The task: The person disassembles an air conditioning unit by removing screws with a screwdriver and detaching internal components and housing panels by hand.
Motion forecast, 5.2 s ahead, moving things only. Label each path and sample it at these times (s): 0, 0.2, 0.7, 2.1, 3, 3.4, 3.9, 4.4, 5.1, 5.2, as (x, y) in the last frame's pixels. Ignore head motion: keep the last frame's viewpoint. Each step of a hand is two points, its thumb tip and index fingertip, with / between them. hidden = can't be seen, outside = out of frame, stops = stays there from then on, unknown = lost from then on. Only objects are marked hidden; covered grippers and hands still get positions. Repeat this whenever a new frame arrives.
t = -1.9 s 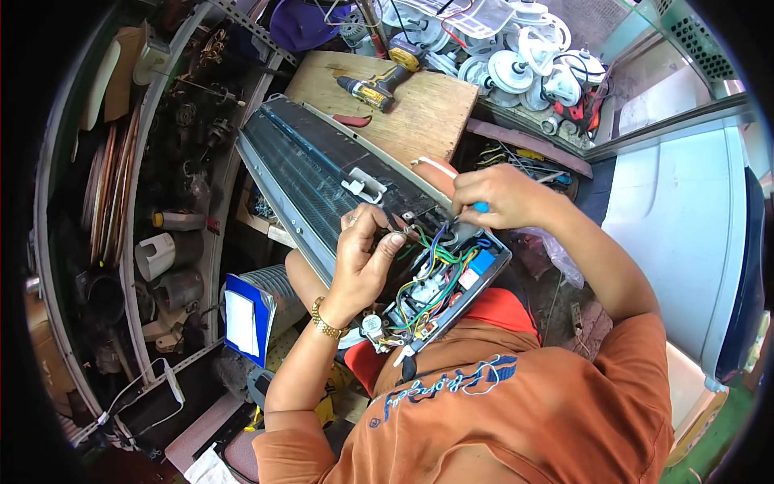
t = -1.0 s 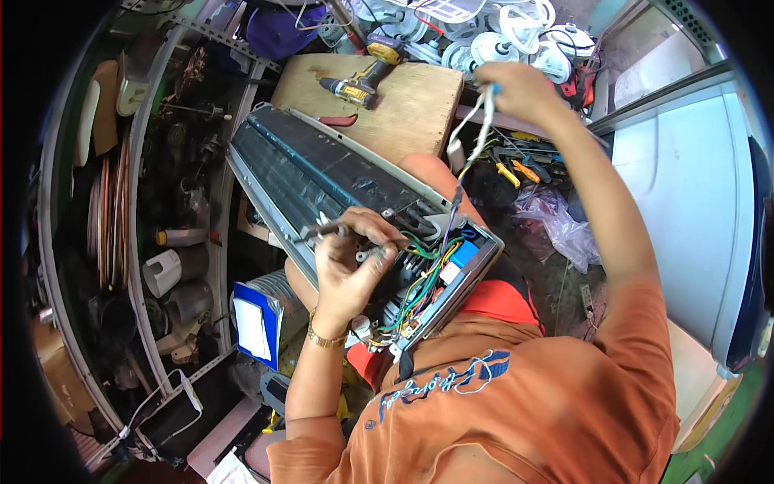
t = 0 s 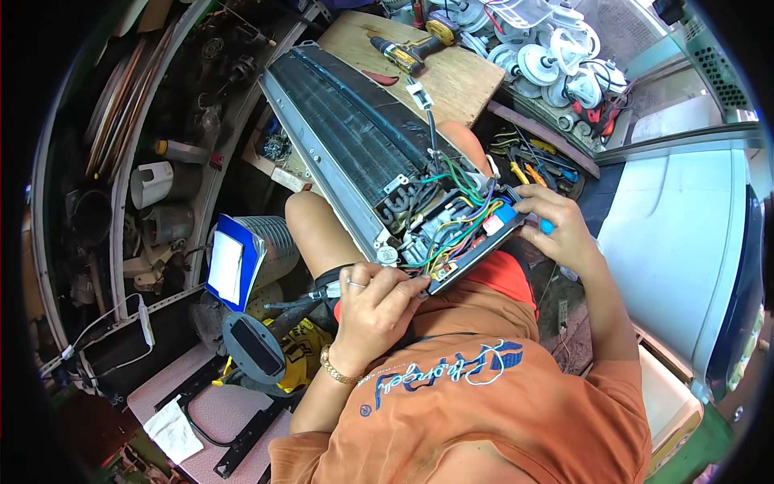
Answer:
blue-handled long screwdriver: (547, 226) (547, 238) (543, 219) (556, 203) (555, 195) (547, 201) (536, 209) (540, 219) (544, 232) (552, 225)
gray metal control box with colored wires: (469, 242) (473, 250) (466, 243) (489, 229) (500, 214) (510, 205) (475, 250) (469, 235) (478, 247) (482, 244)
air conditioner indoor unit with dark coil: (365, 151) (367, 151) (366, 148) (362, 135) (362, 134) (358, 127) (356, 130) (364, 123) (384, 132) (380, 132)
left hand: (416, 297)/(423, 281) (422, 309)/(431, 293) (429, 295)/(421, 276) (445, 269)/(424, 220) (492, 246)/(467, 175) (509, 223)/(483, 170) (523, 233)/(524, 168) (524, 206)/(518, 160) (525, 227)/(539, 186) (523, 226)/(543, 173)
right hand: (523, 235)/(516, 208) (527, 243)/(526, 221) (521, 233)/(521, 212) (535, 217)/(529, 166) (545, 202)/(525, 163) (552, 183)/(529, 162) (509, 223)/(508, 179) (512, 228)/(514, 194) (520, 240)/(528, 194) (523, 239)/(533, 176)

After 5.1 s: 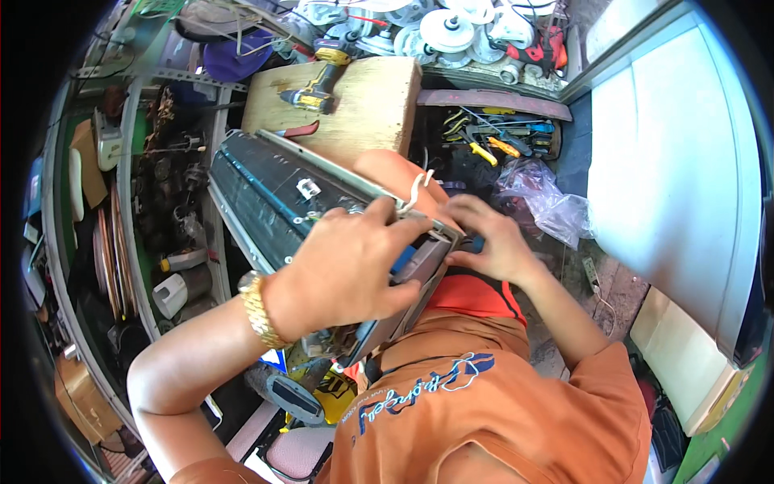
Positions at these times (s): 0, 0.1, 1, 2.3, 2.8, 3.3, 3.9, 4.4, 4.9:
blue-handled long screwdriver: (476, 244) (460, 250) hidden (287, 433) (242, 439) outside outside (396, 459) outside
gray metal control box with colored wires: (405, 288) (402, 288) (406, 264) (415, 244) (396, 260) (388, 275) (410, 314) (447, 291) (444, 302)
white cable with connector: (417, 190) (417, 190) hidden hidden hidden hidden (423, 226) (433, 205) (440, 190)
air conditioner indoor unit with dark coil: (296, 206) (290, 210) (288, 217) stops
left hand: (402, 281)/(417, 219) (399, 282)/(407, 208) (369, 344)/(330, 307) (377, 319)/(327, 261) (353, 322)/(313, 276) (333, 320)/(285, 271) (328, 313)/(328, 305) (353, 338)/(343, 327) (304, 265)/(298, 244)
right hand: (449, 264)/(442, 210) (442, 269)/(427, 196) (451, 238)/(429, 183) (461, 215)/(464, 193) (447, 212)/(438, 187) (419, 246)/(417, 219) (408, 286)/(410, 248) (479, 306)/(474, 252) (497, 337)/(496, 290)

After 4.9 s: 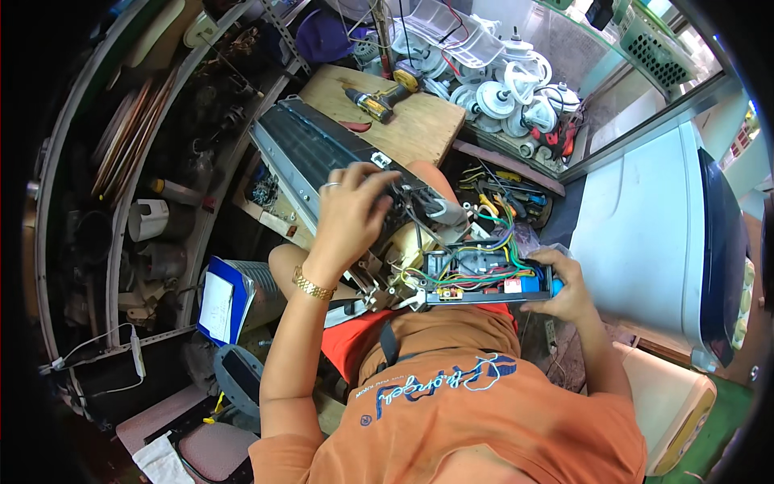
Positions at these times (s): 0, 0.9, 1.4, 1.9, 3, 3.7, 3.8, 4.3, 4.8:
blue-handled long screwdriver: (556, 288) (494, 95) (438, 128) (397, 140) stops
gray metal control box with colored wires: (484, 273) (471, 256) stops
red utility knife: (356, 126) (356, 126) (356, 126) (356, 126) (364, 122) (478, 129) (479, 152) (436, 185) (426, 192)
left hand: (386, 202)/(393, 181) (426, 251)/(432, 227) (412, 242)/(411, 210) (399, 248)/(401, 231) (409, 227)/(397, 194) (425, 229)/(394, 226) (423, 230)/(394, 223) (411, 231)/(373, 187) (422, 238)/(372, 190)
right hand: (520, 310)/(530, 265) (546, 90)/(541, 97) (440, 158)/(448, 166) (527, 180)/(525, 181) (373, 142)/(367, 134) (481, 144)/(478, 136) (487, 167)/(483, 148) (438, 202)/(441, 180) (428, 217)/(432, 185)

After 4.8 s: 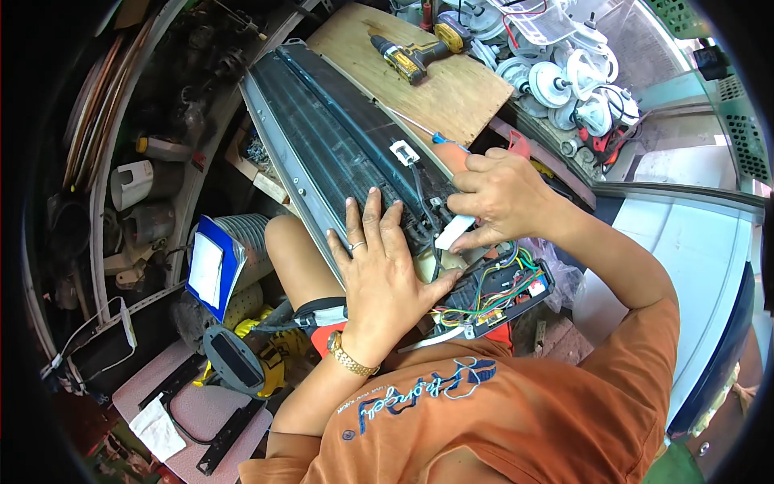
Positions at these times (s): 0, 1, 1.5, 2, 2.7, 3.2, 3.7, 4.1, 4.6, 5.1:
gray metal control box with colored wires: (496, 294) (496, 294) (496, 294) (492, 300) (500, 358) (405, 280) (285, 172) (316, 165) (308, 163) (311, 168)
red utility knife: (463, 223) (482, 105) (434, 95) stops
air conditioner indoor unit with dark coil: (348, 157) (350, 153) (355, 161) (376, 186) stops
left hand: (446, 274)/(393, 207) (439, 241)/(416, 231) (422, 266)/(417, 255) (346, 281)/(337, 280) (330, 342)/(306, 320) (336, 335)/(300, 315) (253, 238)/(273, 228) (270, 209)/(293, 216) (265, 220)/(251, 202) (307, 262)/(272, 233)
right hand: (458, 251)/(471, 210) (477, 115)/(485, 105) (463, 193)/(444, 163) (520, 342)/(524, 251) (538, 375)/(561, 295) (497, 237)/(436, 241) (277, 96)/(311, 115) (337, 37)/(334, 38) (490, 73)/(489, 73) (452, 152)/(462, 143)

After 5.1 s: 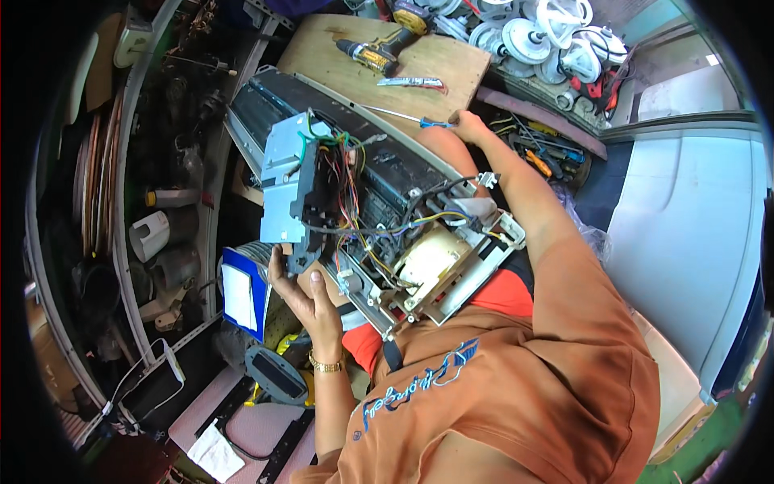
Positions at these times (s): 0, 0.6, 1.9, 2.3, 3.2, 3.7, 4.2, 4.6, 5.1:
blue-handled long screwdriver: (420, 121) (675, 119) (580, 144) (564, 125) (549, 116) (541, 113) (545, 116) (549, 117) (524, 105)
gray metal control box with colored wires: (296, 185) (290, 200) (290, 192) stops
air conditioner indoor unit with dark coil: (363, 181) (363, 181) (366, 181) (366, 180) (365, 180) (367, 186) (367, 185) (371, 187) (362, 201)
left hand: (312, 272)/(275, 253) (325, 292)/(281, 272) (441, 275)/(448, 250) (442, 272)/(440, 257) (440, 270)/(441, 256) (440, 271)/(438, 256) (441, 269)/(444, 251) (442, 257)/(438, 242) (451, 252)/(444, 245)

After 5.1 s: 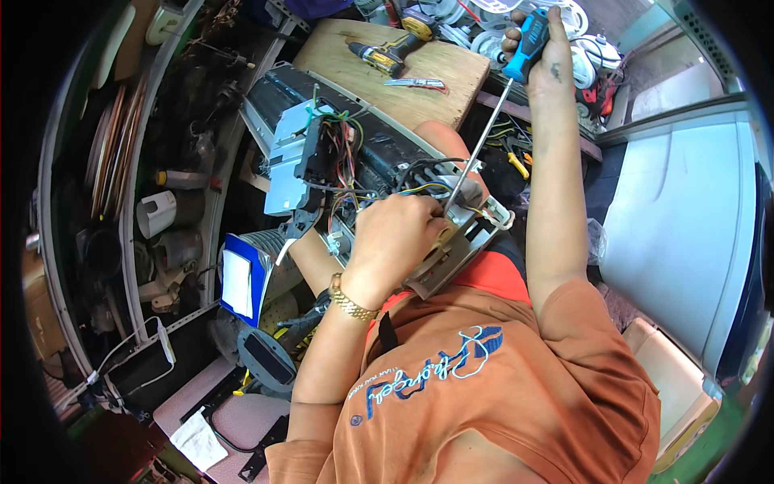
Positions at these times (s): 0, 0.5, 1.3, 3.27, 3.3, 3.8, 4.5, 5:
blue-handled long screwdriver: (507, 90) (514, 88) (529, 89) (629, 142) (627, 144) (627, 151) (503, 161) (489, 165)
air conditioner indoor unit with dark coil: (366, 160) (366, 160) (366, 160) (366, 160) (366, 160) (366, 160) (369, 176) (370, 174)
left hand: (440, 223)/(434, 218) (448, 221)/(433, 216) (451, 223)/(441, 214) (349, 188)/(357, 179) (346, 195)/(353, 185) (333, 235)/(333, 226) (410, 283)/(370, 262) (414, 280)/(377, 269)
right hand: (571, 15)/(526, 20) (555, 8)/(522, 11) (585, 16)/(544, 13) unknown

